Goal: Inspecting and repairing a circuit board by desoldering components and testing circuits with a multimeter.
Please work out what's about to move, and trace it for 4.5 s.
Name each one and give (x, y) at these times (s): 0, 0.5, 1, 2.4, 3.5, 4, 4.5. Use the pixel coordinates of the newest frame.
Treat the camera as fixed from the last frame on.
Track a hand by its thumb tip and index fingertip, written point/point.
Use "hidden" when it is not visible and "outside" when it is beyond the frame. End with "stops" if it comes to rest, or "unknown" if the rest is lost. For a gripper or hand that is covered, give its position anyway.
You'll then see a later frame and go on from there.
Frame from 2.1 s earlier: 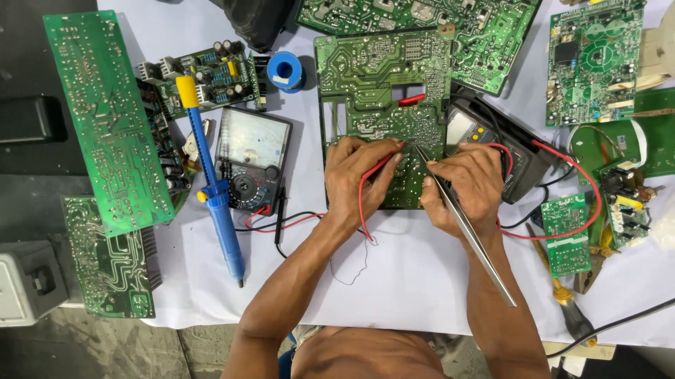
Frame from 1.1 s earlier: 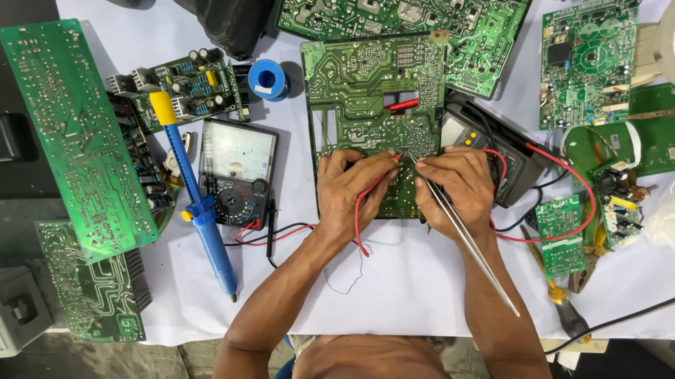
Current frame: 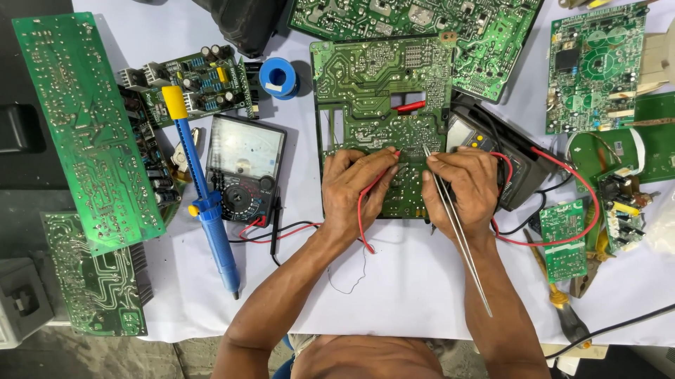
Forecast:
long metal tweezers: (458, 231) (452, 230) (450, 226) (439, 223) (443, 226) (447, 230) (446, 235)
red multimeter test probe: (381, 174) (379, 172) (379, 173) (362, 167) (366, 173) (370, 173) (372, 175)
left hand: (394, 165)/(399, 159) (395, 166)/(398, 158) (396, 165)/(399, 157) (380, 157)/(382, 148) (384, 167)/(388, 162) stops

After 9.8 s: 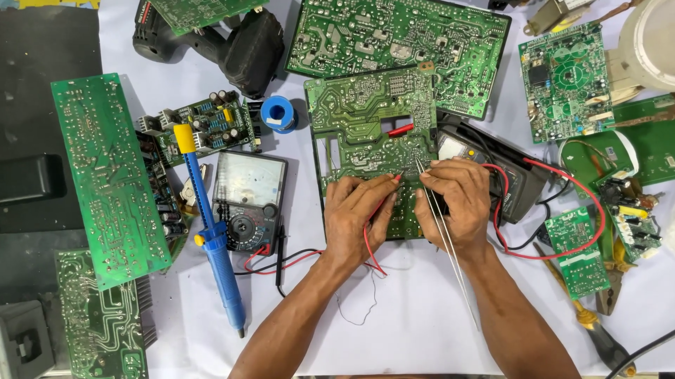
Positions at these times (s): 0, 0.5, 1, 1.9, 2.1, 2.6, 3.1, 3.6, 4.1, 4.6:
red multimeter test probe: (382, 200) (377, 202) (365, 194) (364, 194) (359, 191) (357, 191) (361, 195) (367, 198) stops
left hand: (395, 193)/(399, 184) (390, 193)/(393, 184) (374, 188)/(377, 179) (373, 184)/(377, 177) (370, 182)/(373, 175) (368, 183)/(370, 177) (372, 186)/(373, 181) (379, 191)/(380, 186) stops

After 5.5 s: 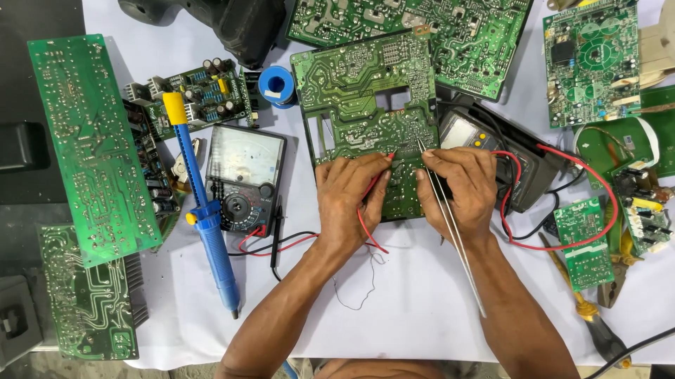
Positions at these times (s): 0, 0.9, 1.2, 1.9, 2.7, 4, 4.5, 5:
red multimeter test probe: (377, 177) (379, 180) (378, 179) (381, 178) (381, 178) (362, 180) (359, 177) (350, 169)
left hand: (389, 171)/(391, 164) (394, 174)/(397, 167) (393, 173)/(396, 164) (395, 172)/(399, 163) (396, 173)/(398, 164) (377, 171)/(381, 167) (372, 166)/(371, 160) (364, 157)/(361, 153)
right hand: (420, 167)/(423, 159) (414, 169)/(413, 162) (414, 173)/(413, 169) (414, 168)/(411, 164) (417, 167)/(415, 165) (409, 171)/(411, 162) (416, 167)/(417, 161) (419, 163)/(420, 151)

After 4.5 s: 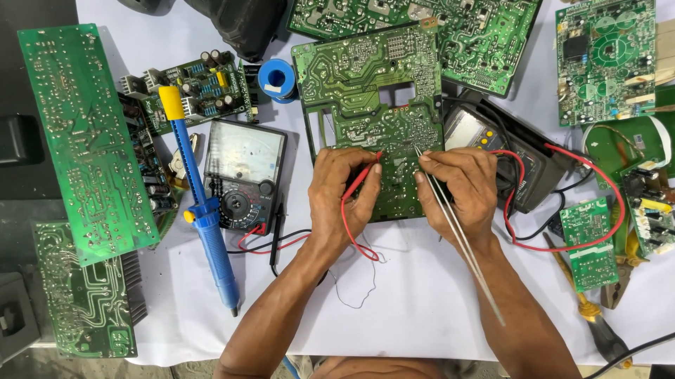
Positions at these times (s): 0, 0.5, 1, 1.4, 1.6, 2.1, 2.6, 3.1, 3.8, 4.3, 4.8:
long metal tweezers: (460, 236) (455, 226) (457, 230) (437, 247) (446, 242) (441, 242) (443, 239) (448, 243) (432, 251) (429, 259) (434, 258)
red multimeter test probe: (362, 176) (352, 168) (346, 168) (348, 176) (345, 173) (348, 175) (344, 179) stops
left hand: (375, 164)/(374, 158) (367, 155)/(364, 151) (363, 158)/(358, 156) (363, 170)/(362, 163) (363, 169)/(361, 162) (365, 173)/(362, 167) (363, 179)/(362, 172) (362, 175)/(361, 170) (363, 176)/(359, 170) stops
right hand: (421, 166)/(421, 160) (423, 162)/(424, 150) (423, 165)/(426, 157) (393, 187)/(390, 181) (392, 188)/(388, 180) (387, 189)/(384, 185) (388, 192)/(382, 187) (389, 191)/(382, 184) (387, 197)/(380, 191) (379, 206)/(375, 198) (378, 206)/(376, 198)

